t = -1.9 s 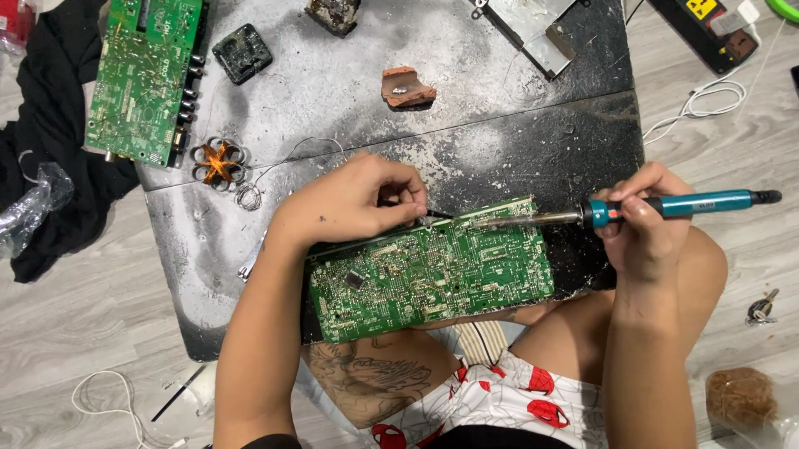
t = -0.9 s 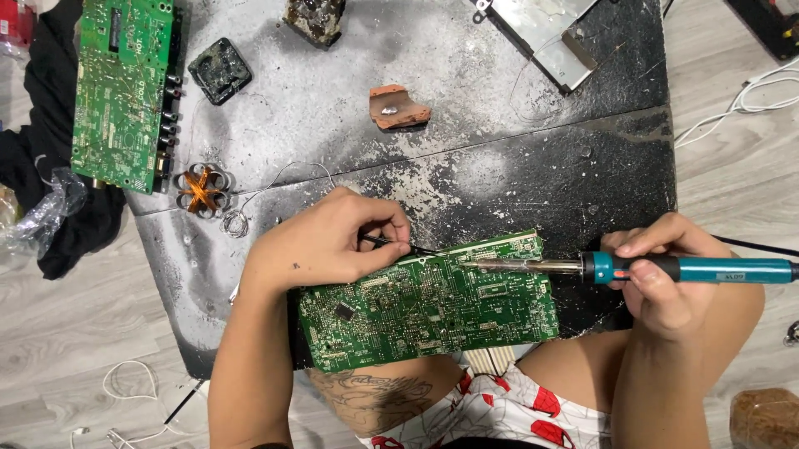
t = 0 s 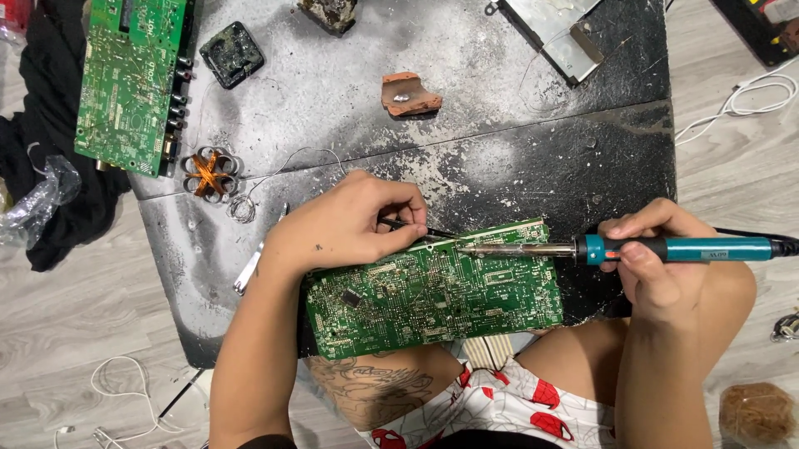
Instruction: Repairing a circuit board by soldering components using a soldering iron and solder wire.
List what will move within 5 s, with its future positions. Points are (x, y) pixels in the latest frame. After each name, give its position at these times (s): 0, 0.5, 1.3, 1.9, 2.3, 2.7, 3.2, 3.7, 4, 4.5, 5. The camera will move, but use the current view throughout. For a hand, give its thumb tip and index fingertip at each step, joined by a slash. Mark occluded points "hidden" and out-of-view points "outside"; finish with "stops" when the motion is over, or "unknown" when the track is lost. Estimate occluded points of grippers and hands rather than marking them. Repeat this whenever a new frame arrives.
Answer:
teal soldering iron: (617, 249) (618, 249) (621, 242) (638, 248) (643, 247) (641, 247) (642, 249) (642, 248) (644, 247) (631, 248) (627, 247)
right hand: (628, 249)/(628, 234) (628, 248)/(629, 231) (628, 238)/(629, 227) (650, 242)/(648, 232) (655, 243)/(653, 233) (654, 241)/(652, 233) (655, 242)/(652, 234) (654, 242)/(651, 234) (656, 239)/(653, 232) (638, 242)/(636, 232) (632, 242)/(633, 230)

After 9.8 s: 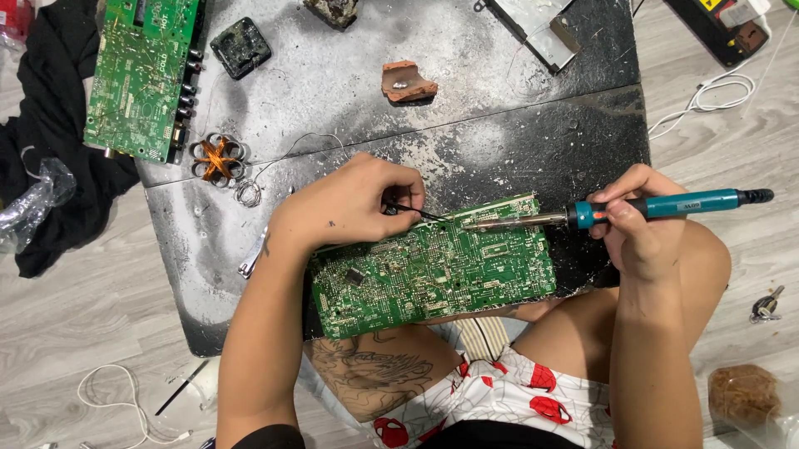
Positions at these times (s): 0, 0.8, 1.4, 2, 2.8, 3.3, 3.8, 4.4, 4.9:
left hand: (405, 217)/(409, 213) (394, 208)/(399, 204) (396, 209)/(399, 202) (400, 218)/(401, 210) (411, 219)/(407, 211) (417, 216)/(411, 209) (416, 218)/(412, 210) (419, 215)/(419, 214) (424, 213)/(419, 210)

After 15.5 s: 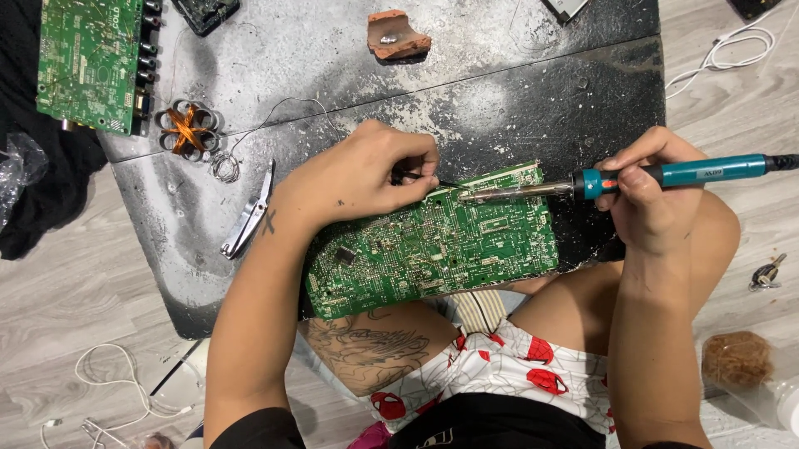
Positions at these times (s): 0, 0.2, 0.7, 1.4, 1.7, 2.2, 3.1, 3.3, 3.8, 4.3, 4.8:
teal soldering iron: (619, 181) (619, 181) (623, 181) (623, 181) (624, 179) (628, 177) (646, 171) (657, 133) outside outside (519, 27)
right hand: (629, 173)/(628, 161) (628, 173)/(628, 163) (634, 173)/(630, 165) (633, 172)/(635, 164) (634, 172)/(635, 162) (638, 169)/(640, 161) (657, 159)/(655, 157) (678, 118)/(662, 120) outside outside/(555, 23) (513, 132)/(508, 119)

